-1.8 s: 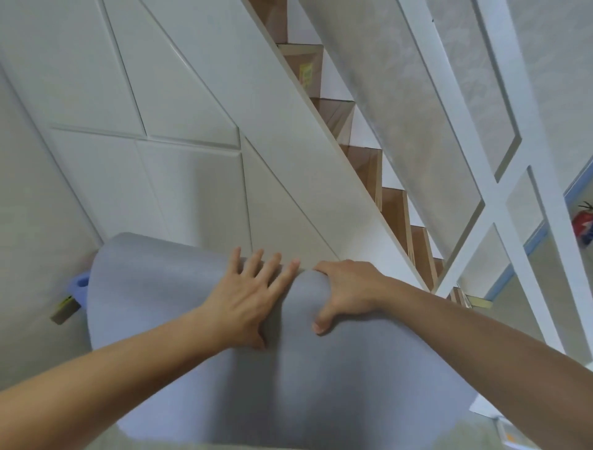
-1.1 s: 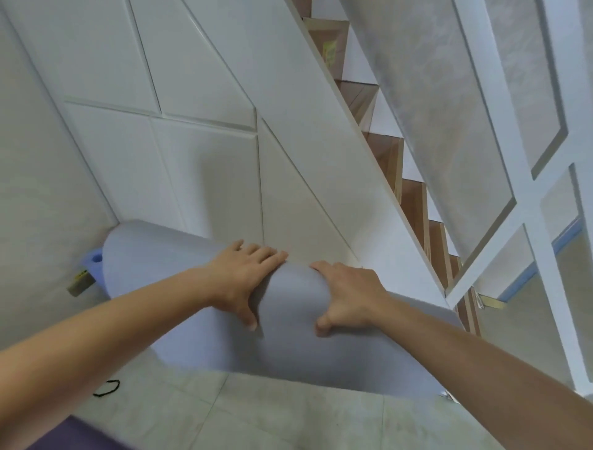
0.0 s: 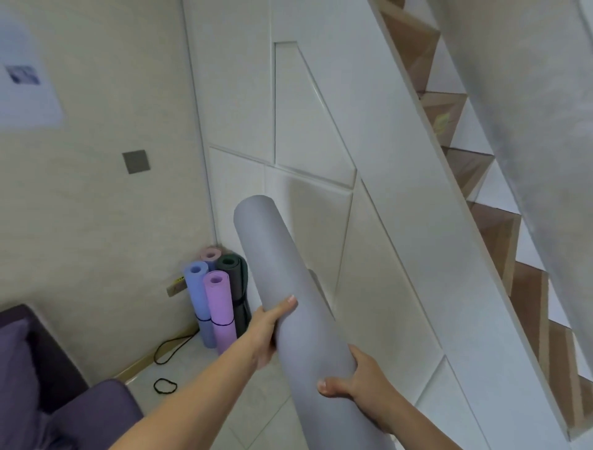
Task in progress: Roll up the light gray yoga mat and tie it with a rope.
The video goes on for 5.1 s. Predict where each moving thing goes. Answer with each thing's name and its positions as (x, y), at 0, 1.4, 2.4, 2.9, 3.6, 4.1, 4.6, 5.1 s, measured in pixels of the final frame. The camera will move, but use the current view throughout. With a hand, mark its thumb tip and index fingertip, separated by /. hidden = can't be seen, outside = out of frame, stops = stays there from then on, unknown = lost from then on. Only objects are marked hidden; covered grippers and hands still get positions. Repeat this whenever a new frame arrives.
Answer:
light gray yoga mat: (304, 329) (262, 302) (257, 286) (263, 286) (272, 281) (231, 311) (200, 300) (189, 309)
left hand: (302, 301)/(296, 303) (270, 329)/(242, 283) (255, 294)/(249, 257) (244, 299)/(252, 270) (279, 335)/(245, 281) (239, 353)/(216, 318) (185, 295)/(192, 302) (181, 303)/(178, 314)
right hand: (316, 396)/(327, 357) (253, 379)/(282, 301) (267, 364)/(290, 279) (339, 283)/(332, 267) (271, 325)/(285, 275) (237, 281)/(233, 289) (204, 293)/(206, 301) (189, 302)/(192, 308)

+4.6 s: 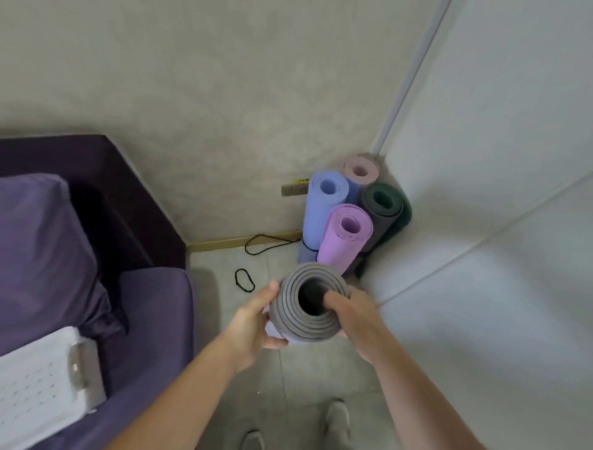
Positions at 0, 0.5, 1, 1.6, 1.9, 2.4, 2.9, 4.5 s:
light gray yoga mat: (308, 304) (291, 258) (278, 262) (278, 267) (276, 281) (266, 280) (246, 293) (224, 264)
left hand: (284, 287)/(293, 288) (283, 246)/(274, 250) (280, 253)/(261, 255) (282, 257)/(266, 253) (266, 276)/(262, 261) (250, 271)/(251, 254) (224, 286)/(219, 270) (220, 262)/(205, 254)
right hand: (320, 300)/(317, 303) (294, 250)/(295, 254) (275, 260)/(279, 248) (275, 268)/(276, 254) (274, 274)/(275, 254) (276, 268)/(265, 258) (270, 265)/(263, 263) (227, 255)/(222, 242)

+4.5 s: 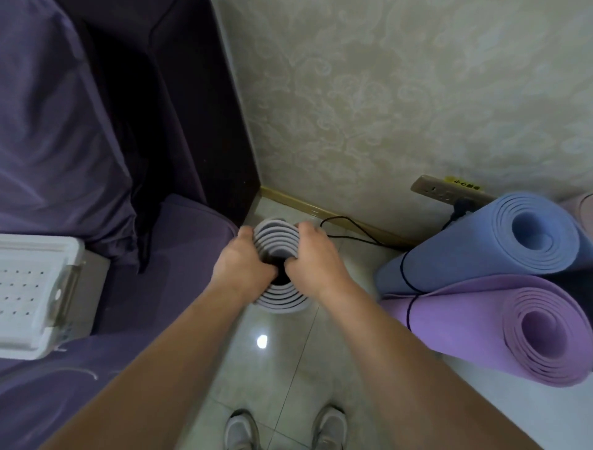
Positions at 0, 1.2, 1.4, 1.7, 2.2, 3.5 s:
light gray yoga mat: (280, 266) (269, 243) (268, 239) (265, 243) (265, 240) (272, 240)
black rope loop: hidden hidden (308, 259) (309, 263) (309, 251) (311, 229)

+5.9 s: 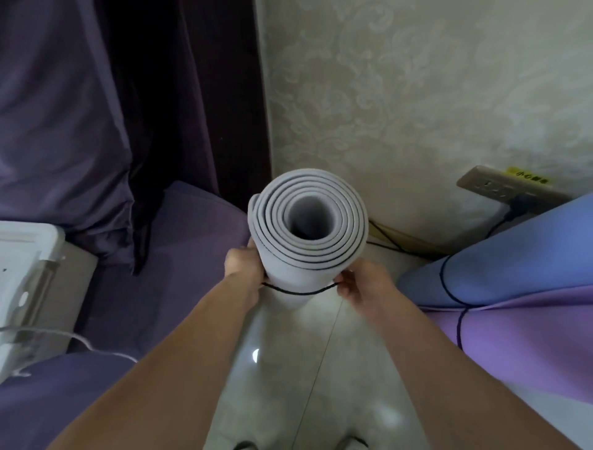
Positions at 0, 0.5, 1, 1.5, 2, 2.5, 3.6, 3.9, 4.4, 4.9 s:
light gray yoga mat: (306, 246) (358, 261) (332, 236) (363, 246) (343, 242) (360, 229) (444, 201) (449, 199) (450, 202) (443, 202)
black rope loop: (299, 293) (347, 299) (323, 272) (347, 289) (334, 282) (362, 285) (411, 248) (414, 250) (415, 239) (415, 239)
pink-purple yoga mat: (524, 341) (524, 341) (524, 341) (524, 341) (524, 341) (524, 341) (524, 341) (524, 341) (524, 341) (583, 391)
right hand: (340, 271)/(339, 267) (402, 272)/(402, 275) (354, 264)/(351, 270) (389, 284)/(382, 291) (375, 288)/(368, 279) (362, 310)/(391, 262) (410, 266)/(433, 245) (423, 266)/(437, 250) (417, 273)/(435, 260) (407, 353)/(414, 336)

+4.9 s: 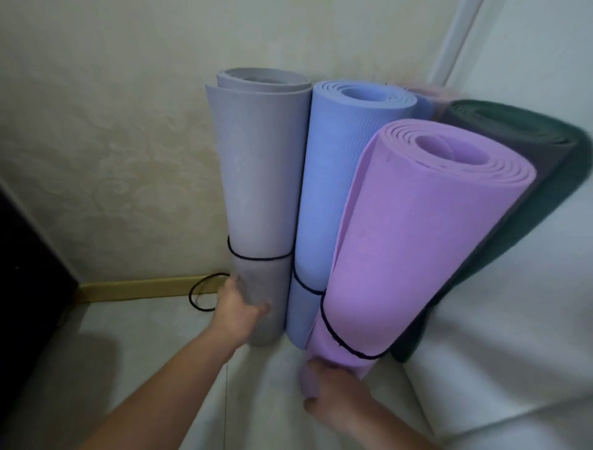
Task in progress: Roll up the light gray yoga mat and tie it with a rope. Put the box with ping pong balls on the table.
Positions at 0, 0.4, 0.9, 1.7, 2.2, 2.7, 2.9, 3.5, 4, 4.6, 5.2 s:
pink-purple yoga mat: (403, 255) (394, 262) (397, 259) (373, 251) (388, 256) (366, 283) stops
left hand: (272, 306)/(248, 276) (374, 362)/(328, 277) (391, 348)/(356, 275) (392, 349)/(339, 270) (323, 313)/(274, 268) unknown
right hand: (306, 398)/(310, 370) (348, 383)/(365, 371) (364, 360)/(383, 300) (348, 351)/(376, 315) (329, 382)/(373, 399) unknown

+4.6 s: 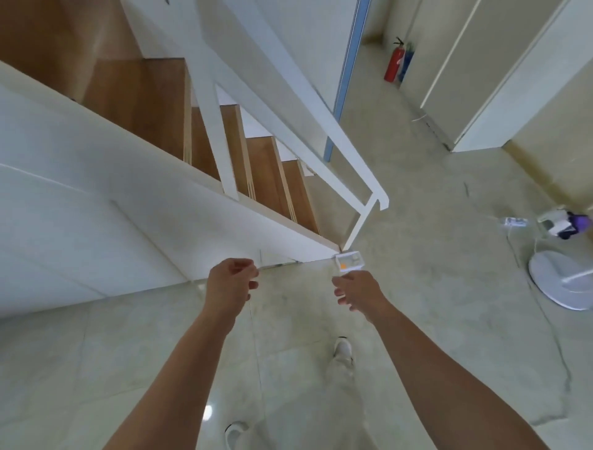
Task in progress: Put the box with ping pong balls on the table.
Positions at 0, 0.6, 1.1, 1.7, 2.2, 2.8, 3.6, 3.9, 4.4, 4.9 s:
small white box of ping pong balls: (349, 262) (349, 262) (349, 263) (338, 249) (281, 217) outside outside hidden hidden outside
left hand: (251, 267)/(254, 264) (343, 242)/(343, 241) (335, 258)/(336, 258) (329, 249)/(326, 249) (265, 221)/(262, 220) outside outside unknown
right hand: (335, 283)/(336, 289) (366, 261)/(368, 266) (354, 274)/(352, 269) (355, 262)/(350, 261) (309, 228)/(307, 228) (58, 350)/(45, 371) outside outside unknown

